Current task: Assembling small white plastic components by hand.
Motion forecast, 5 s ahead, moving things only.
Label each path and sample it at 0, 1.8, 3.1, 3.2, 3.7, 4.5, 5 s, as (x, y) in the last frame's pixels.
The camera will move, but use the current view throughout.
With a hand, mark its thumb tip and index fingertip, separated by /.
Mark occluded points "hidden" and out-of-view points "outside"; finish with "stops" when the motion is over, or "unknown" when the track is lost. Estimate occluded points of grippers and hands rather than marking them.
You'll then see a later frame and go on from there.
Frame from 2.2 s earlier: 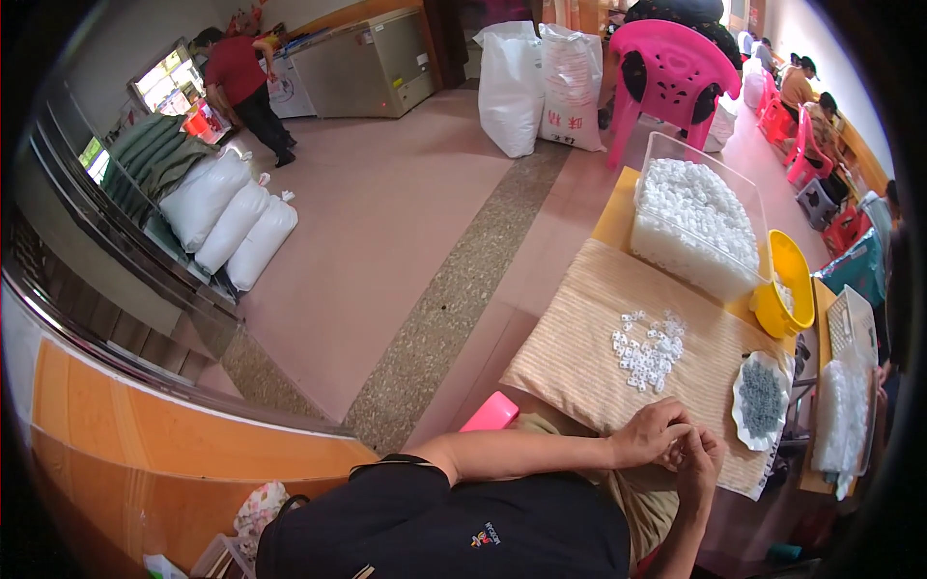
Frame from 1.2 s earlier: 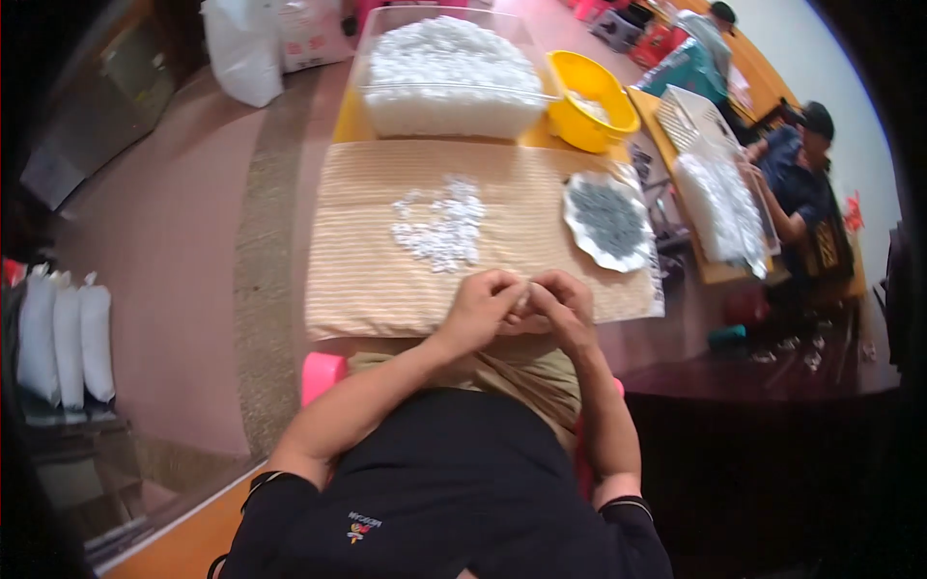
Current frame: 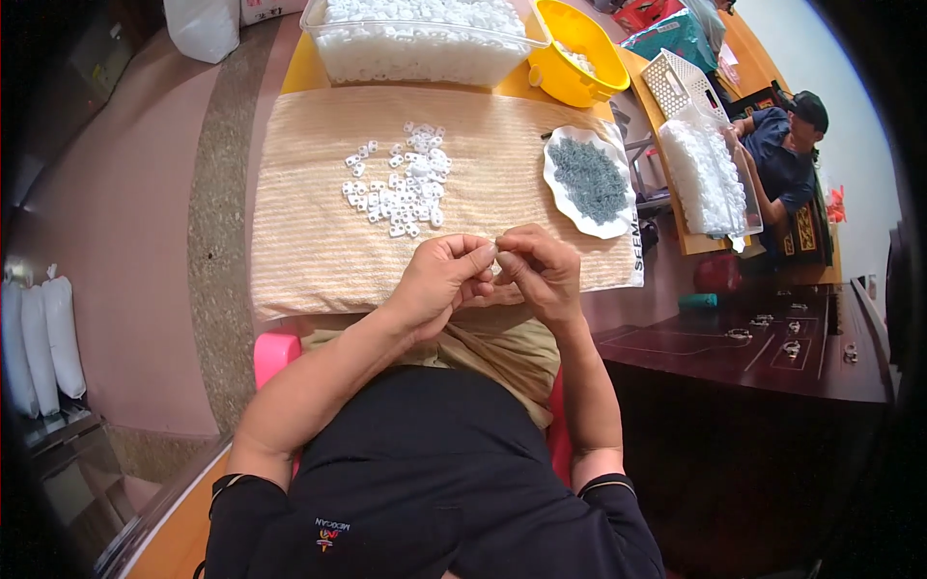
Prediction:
right hand: (503, 255)/(498, 244) (502, 259)/(500, 258) (498, 258)/(494, 264) (497, 258)/(493, 264) (497, 257)/(492, 265) (499, 254)/(493, 266) (519, 235)/(510, 241)

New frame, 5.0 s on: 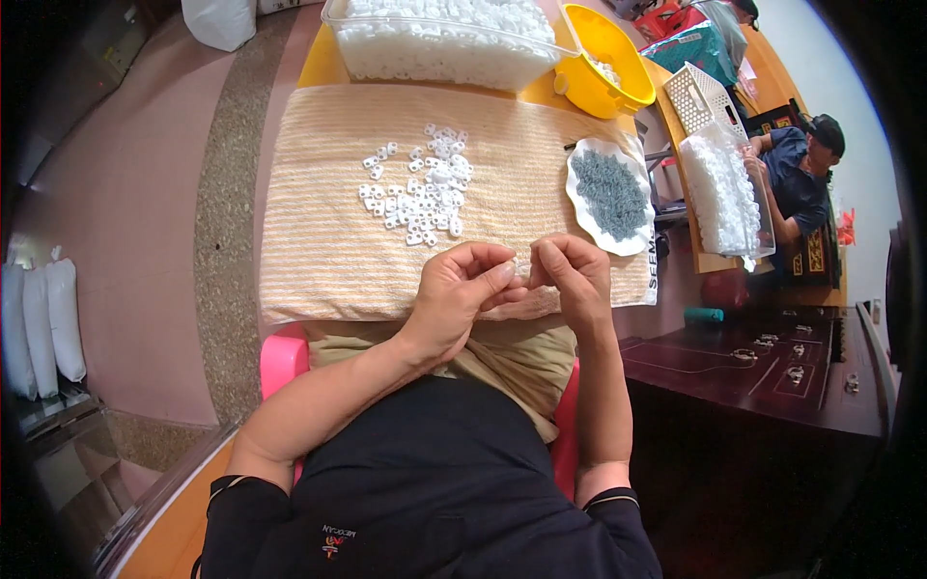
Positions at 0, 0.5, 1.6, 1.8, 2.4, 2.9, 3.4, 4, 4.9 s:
small translucent plastic insert: (520, 266) (543, 295) (511, 262) (503, 258) (498, 258) (500, 262) stops
white two-hole plastic shell: (455, 227) hidden (528, 241) (522, 243) (520, 243) (507, 262) (512, 259) (517, 258) (510, 266)
left hand: (507, 269)/(512, 258) (531, 303)/(538, 287) (501, 265)/(504, 253) (495, 261)/(497, 249) (488, 261)/(491, 251) (492, 262)/(496, 254) (491, 261)/(495, 257) stops
right hand: (539, 250)/(529, 255) (459, 235)/(464, 228) (523, 248)/(526, 227) (520, 254)/(519, 229) (522, 256)/(520, 233) (508, 274)/(501, 251) (513, 275)/(507, 248) (518, 271)/(513, 244) (512, 282)/(507, 254)

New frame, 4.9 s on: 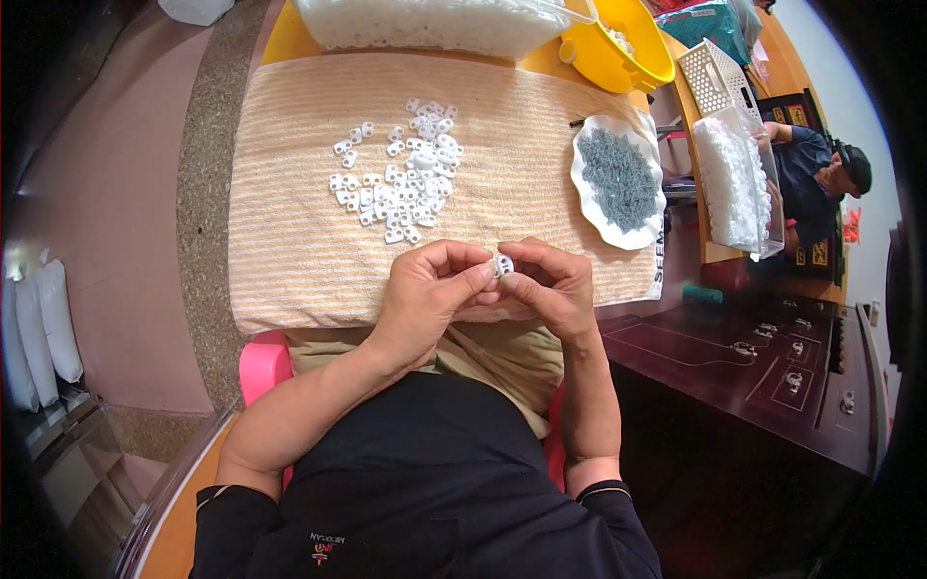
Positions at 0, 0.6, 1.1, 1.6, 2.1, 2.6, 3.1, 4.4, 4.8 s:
small translucent plastic insert: (495, 268) (495, 268) (498, 271) (502, 273) (505, 282) (505, 277) (537, 258) hidden hidden
white two-hole plastic shell: (504, 266) (504, 266) (504, 270) (507, 271) (509, 280) (507, 276) (537, 257) hidden hidden
left hand: (488, 265)/(491, 261) (489, 264)/(493, 261) (490, 270)/(494, 264) (493, 271)/(498, 263) (501, 279)/(494, 280) (498, 277)/(496, 277) (496, 273)/(504, 272) (507, 279)/(512, 276) (495, 267)/(498, 266)
right hand: (506, 282)/(501, 249) (504, 281)/(499, 251) (507, 285)/(499, 255) (509, 287)/(500, 258) (507, 295)/(501, 267) (504, 292)/(499, 267) (537, 256)/(540, 245) (462, 195)/(459, 183) (472, 192)/(472, 184)

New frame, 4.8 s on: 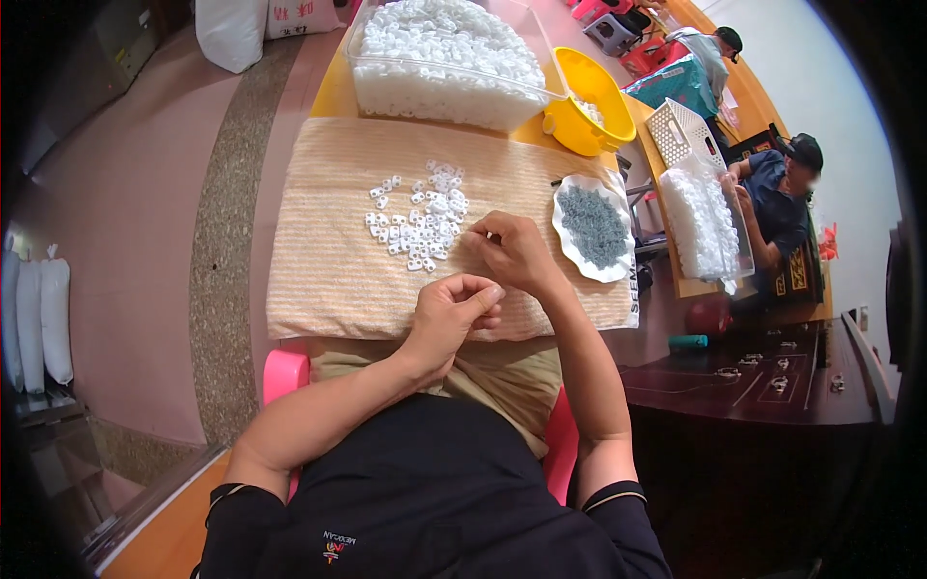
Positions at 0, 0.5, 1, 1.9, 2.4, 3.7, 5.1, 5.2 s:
left hand: (494, 290)/(497, 291) (494, 290)/(495, 292) (495, 291)/(495, 291) (475, 267)/(480, 268) stops
right hand: (475, 236)/(475, 231) (466, 211)/(464, 203) (479, 210)/(476, 200) (489, 268)/(480, 258) (486, 280)/(484, 265) (492, 274)/(491, 266) stops

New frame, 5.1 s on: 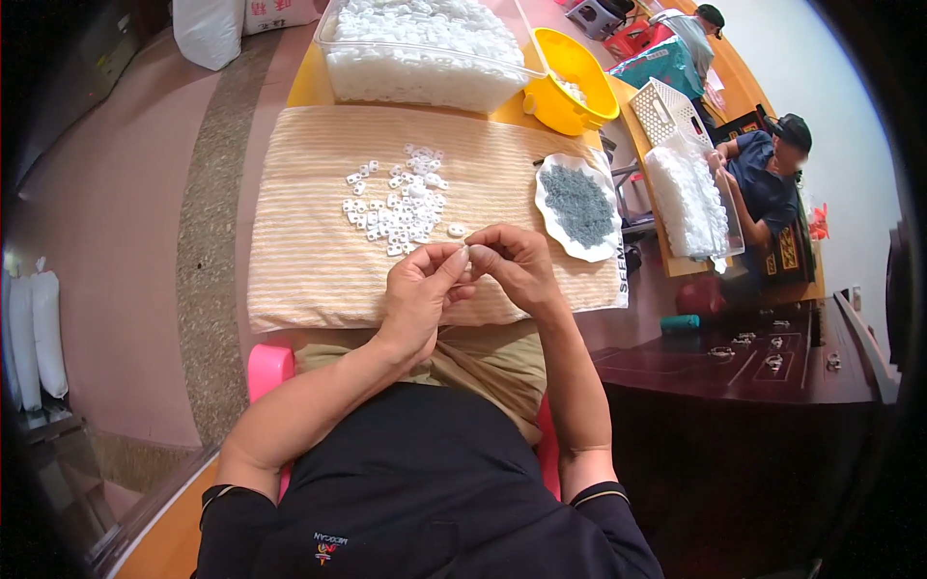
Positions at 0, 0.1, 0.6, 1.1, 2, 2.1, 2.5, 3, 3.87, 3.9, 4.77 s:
small translucent plastic insert: (466, 256) (467, 259) (476, 269) (473, 274) (473, 275) (473, 275) (473, 273) (478, 272) (478, 276) (478, 276) (479, 285)
left hand: (459, 253)/(462, 251) (460, 254)/(462, 249) (477, 273)/(477, 259) (477, 277)/(475, 268) (476, 278)/(473, 271) (476, 278)/(474, 271) (475, 277)/(473, 270) (474, 277)/(477, 265) (474, 281)/(476, 270) (474, 281)/(476, 270) (478, 288)/(478, 280)
right hand: (474, 249)/(467, 245) (475, 254)/(468, 251) (482, 253)/(478, 249) (553, 236)/(566, 218) (551, 243)/(561, 234) (552, 242)/(560, 231) (547, 240)/(551, 234) (498, 271)/(491, 266) (488, 280)/(483, 274) (488, 280)/(483, 275) (484, 288)/(482, 291)

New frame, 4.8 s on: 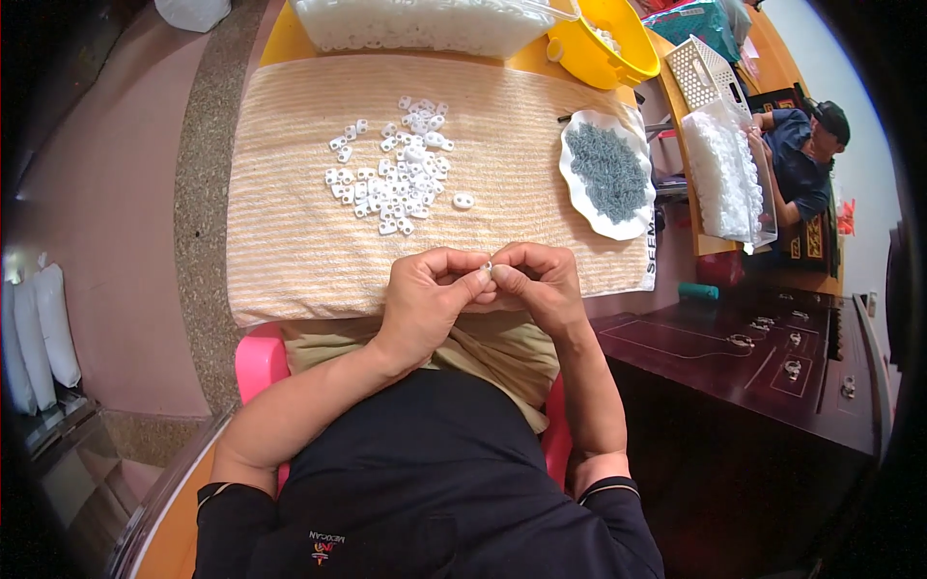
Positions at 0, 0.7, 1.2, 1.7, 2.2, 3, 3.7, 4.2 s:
white two-hole plastic shell: (462, 200) (462, 200) (462, 200) (464, 200) (498, 211) (485, 246) stops
small translucent plastic insert: (488, 268) (490, 268) (491, 259) (479, 249) (474, 245) (474, 247) stops
tiny grey metal spring: (491, 266) (493, 265) (494, 257) (485, 246) (481, 240) hidden hidden hidden
left hand: (487, 273)/(488, 261) (488, 273)/(492, 262) (485, 265)/(489, 252) (471, 255)/(474, 242) (466, 251)/(468, 236) (468, 253)/(471, 241) stops
right hand: (495, 271)/(492, 273) (499, 266)/(493, 271) (517, 254)/(503, 250) (475, 208)/(472, 193) (503, 212)/(491, 204) (493, 253)/(482, 232) (496, 259)/(485, 249) (495, 257)/(485, 240)

